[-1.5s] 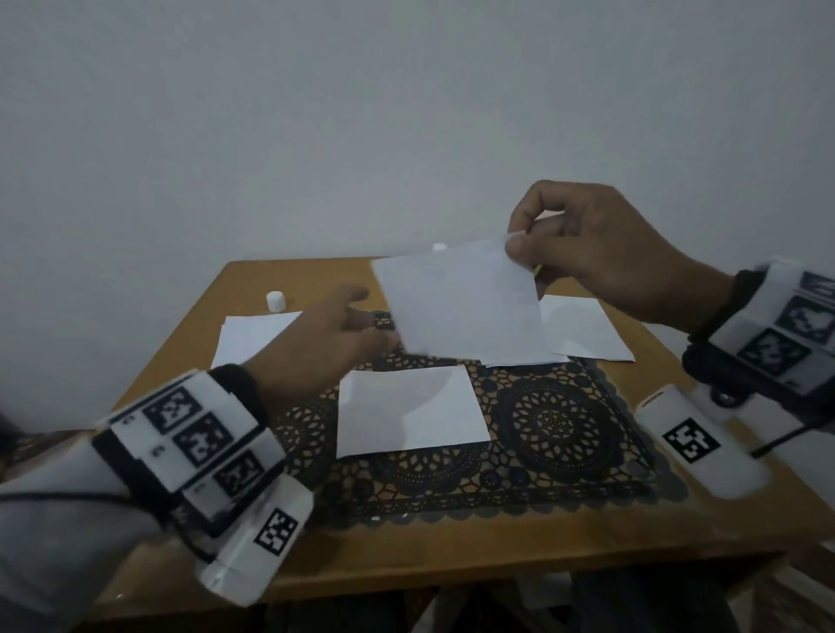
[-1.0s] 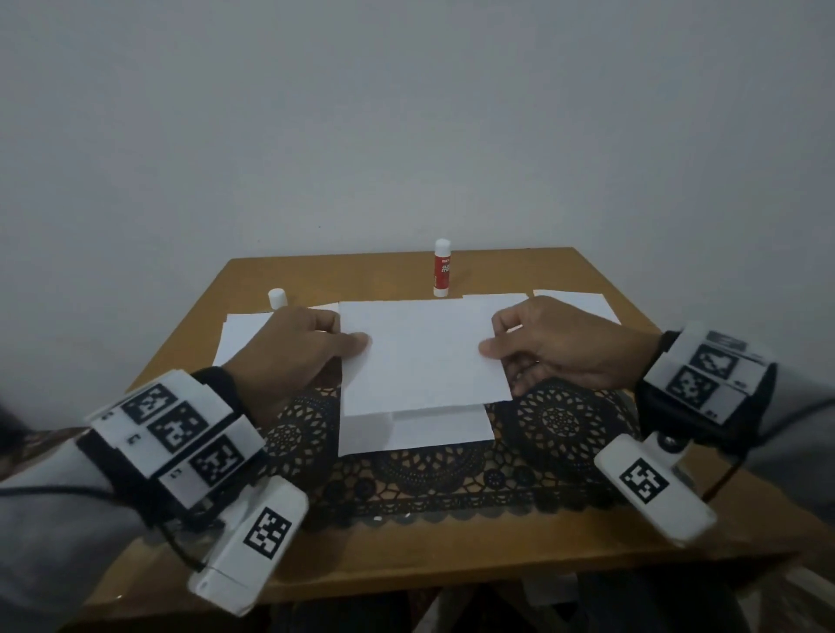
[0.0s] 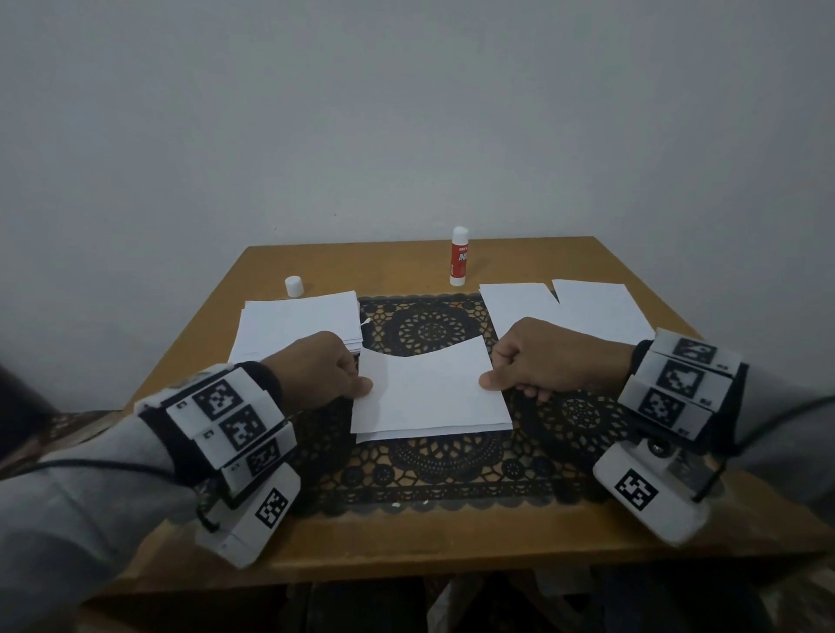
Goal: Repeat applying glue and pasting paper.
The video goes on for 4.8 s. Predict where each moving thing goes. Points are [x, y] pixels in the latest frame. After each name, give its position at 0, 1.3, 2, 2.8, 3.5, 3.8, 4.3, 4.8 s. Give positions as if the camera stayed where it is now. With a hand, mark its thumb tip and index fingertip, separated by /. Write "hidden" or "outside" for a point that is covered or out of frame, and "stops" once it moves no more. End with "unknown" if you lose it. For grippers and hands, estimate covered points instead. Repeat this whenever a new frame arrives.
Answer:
left hand: [372, 383]/[345, 398] [404, 428]/[411, 375] [395, 428]/[394, 358] [396, 429]/[396, 359] [400, 440]/[397, 370] [435, 485]/[419, 400] [425, 449]/[398, 375] [389, 419]/[374, 359]
right hand: [478, 376]/[509, 382] [434, 463]/[442, 411] [421, 485]/[423, 391] [416, 449]/[424, 368] [463, 450]/[461, 370] [474, 440]/[462, 368] [480, 418]/[464, 367] [479, 433]/[464, 368]

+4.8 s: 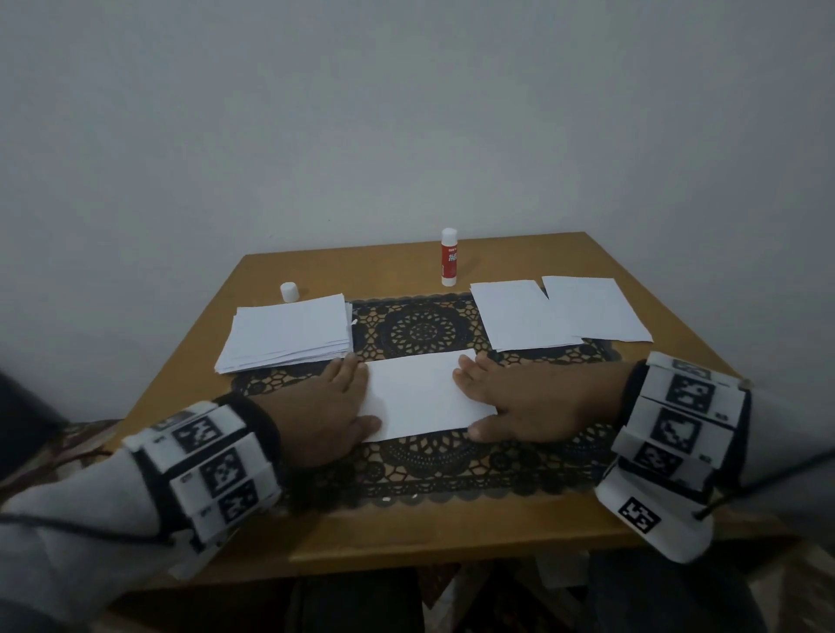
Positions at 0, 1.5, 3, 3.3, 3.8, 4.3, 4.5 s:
white paper sheet: [420, 394] [316, 303] [292, 325] stops
white paper sheet: [522, 315] [522, 315] [522, 315] [534, 304] [531, 313] [510, 340] [452, 388]
left hand: [381, 417]/[367, 360] [263, 286]/[259, 287] [519, 350]/[518, 315] [520, 330]/[519, 321] [506, 330]/[501, 335] [452, 333]/[465, 346] [382, 346]/[403, 361]
right hand: [467, 428]/[454, 366] [372, 314]/[381, 313] [552, 305]/[563, 314] [554, 301]/[564, 310] [562, 297]/[573, 301] [562, 296]/[576, 300] [559, 299]/[573, 307]

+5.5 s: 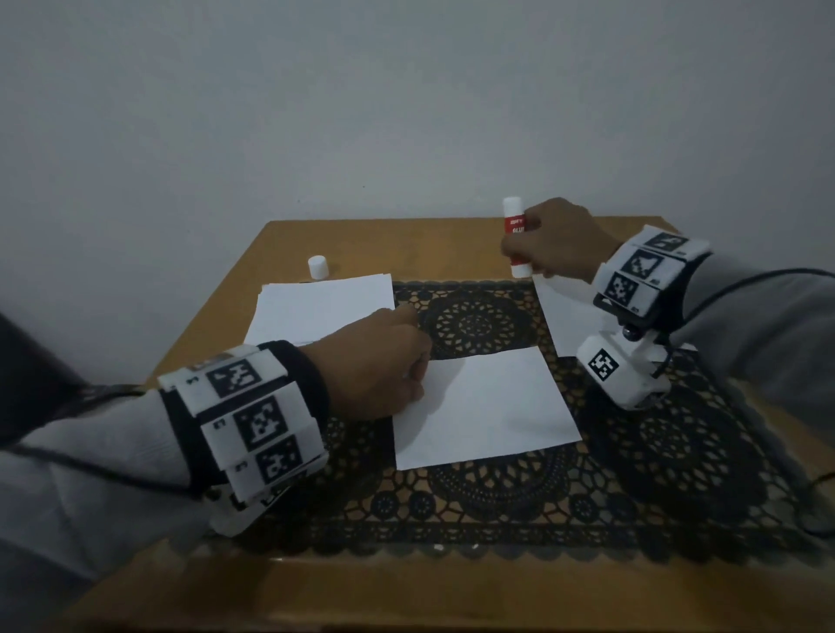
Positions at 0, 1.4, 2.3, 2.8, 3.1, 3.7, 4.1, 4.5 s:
red and white glue stick: [517, 236] [538, 340] [544, 335] [562, 364] [584, 406] [634, 365] [635, 363] [590, 348]
left hand: [428, 385]/[424, 380] [470, 436]/[484, 404] [470, 423]/[497, 372] [468, 420]/[517, 360] [468, 421]/[517, 362] [485, 433]/[474, 344] [468, 377]/[487, 336] [469, 366]/[446, 372]
right hand: [501, 245]/[511, 249] [519, 334]/[538, 345] [527, 328]/[542, 340] [536, 371]/[555, 381] [553, 402]/[575, 414] [616, 331]/[631, 363] [621, 331]/[634, 361] [575, 320]/[583, 342]

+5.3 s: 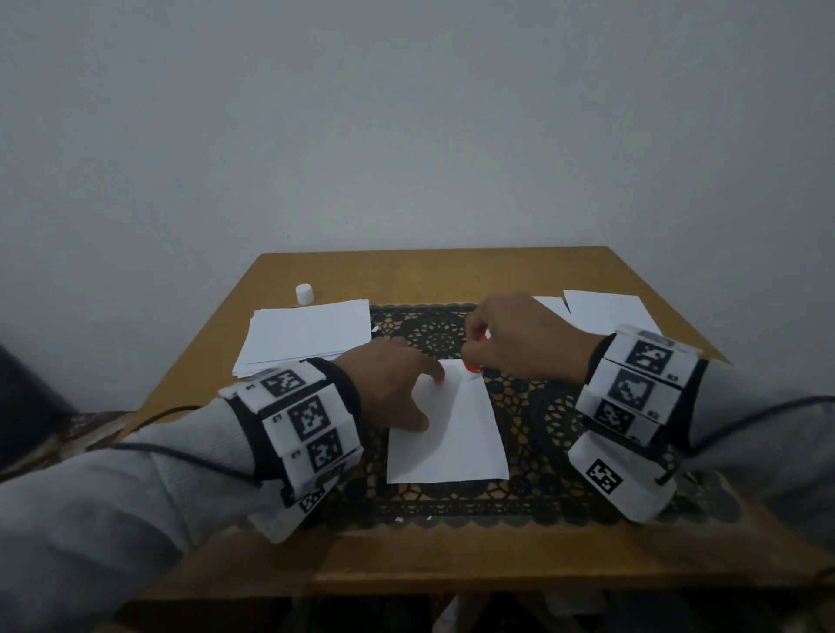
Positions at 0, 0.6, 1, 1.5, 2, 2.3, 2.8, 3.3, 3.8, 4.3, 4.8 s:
white paper sheet: [445, 422] [445, 421] [439, 423] [444, 418] [460, 455] [452, 419] [447, 416] [447, 418] [442, 413] [434, 401] [443, 417]
red and white glue stick: [476, 356] [499, 417] [509, 460] [535, 378] [531, 361] [512, 353] [499, 369] [499, 367] [512, 418] [503, 316] [439, 281]
left hand: [435, 420]/[448, 368] [454, 412]/[445, 379] [452, 417]/[446, 357] [451, 416]/[439, 361] [418, 392]/[479, 376] [402, 367]/[430, 346] [408, 420]/[398, 381] [430, 430]/[420, 368] [410, 378]/[423, 348] [402, 408]/[421, 375] [398, 400]/[420, 362]
right hand: [461, 352]/[476, 364] [475, 419]/[490, 426] [483, 442]/[492, 454] [523, 350]/[526, 375] [525, 334]/[523, 354] [503, 334]/[513, 354] [486, 358]/[495, 368] [484, 360]/[496, 372] [490, 407]/[507, 418] [512, 328]/[504, 336] [431, 295]/[441, 276]

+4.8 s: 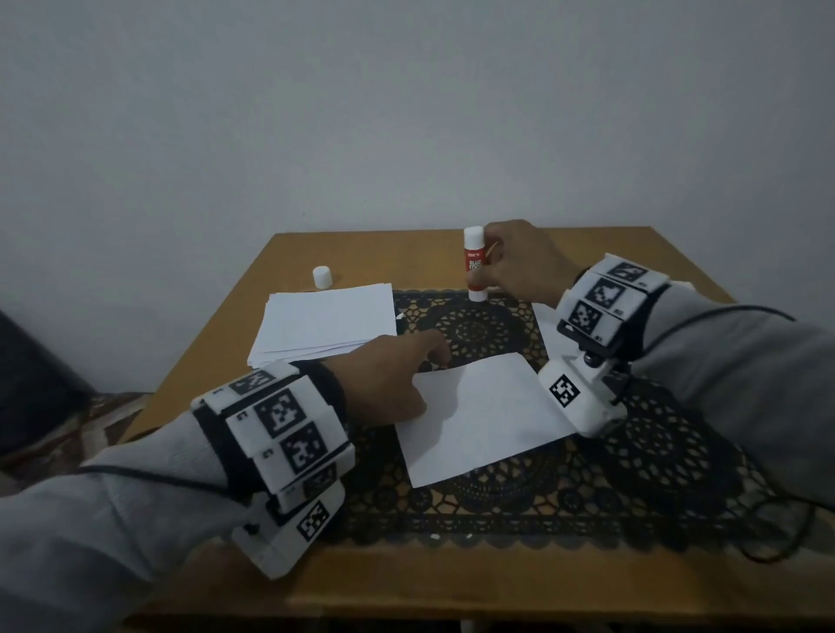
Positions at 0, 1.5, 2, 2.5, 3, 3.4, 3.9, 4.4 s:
white paper sheet: [478, 416] [515, 451] stops
white paper sheet: [794, 320] [794, 320] [794, 320] [737, 340] [724, 332] [742, 338] hidden [617, 390]
left hand: [427, 396]/[451, 354] [448, 381]/[458, 369] [449, 381]/[458, 369] [448, 382]/[456, 370] [446, 381]/[457, 372] [441, 376]/[454, 365] [437, 364]/[454, 350] [447, 356]/[447, 339]
right hand: [461, 279]/[472, 259] [675, 347]/[661, 325] [628, 338]/[643, 328] [678, 303]/[697, 316] [659, 315]/[660, 303] [652, 305]/[680, 312] [665, 246]/[717, 250] [562, 303]/[565, 291]

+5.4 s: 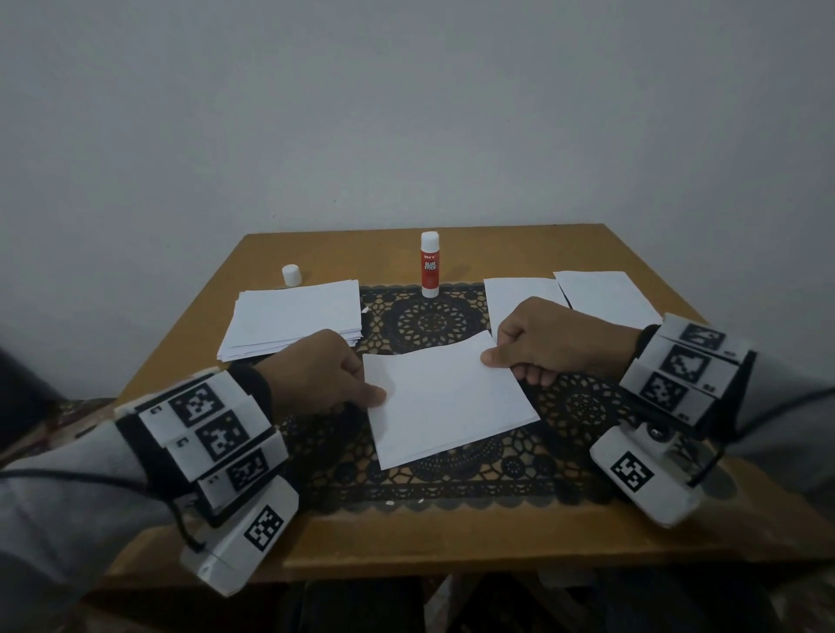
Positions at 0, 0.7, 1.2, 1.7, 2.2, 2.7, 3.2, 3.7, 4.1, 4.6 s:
left hand: [388, 391]/[359, 405] [392, 399]/[364, 404] [404, 456]/[412, 373] [405, 457]/[412, 370] [405, 457]/[397, 362] [404, 454]/[394, 362] [402, 458]/[392, 364] [412, 440]/[398, 367] [435, 498]/[424, 405] [392, 457]/[408, 383]
right hand: [479, 355]/[508, 368] [483, 366]/[513, 366] [439, 458]/[438, 398] [479, 509]/[475, 400] [412, 474]/[423, 375] [437, 441]/[441, 357] [463, 417]/[453, 354] [475, 418]/[460, 348] [478, 419]/[460, 350] [444, 555]/[430, 421]

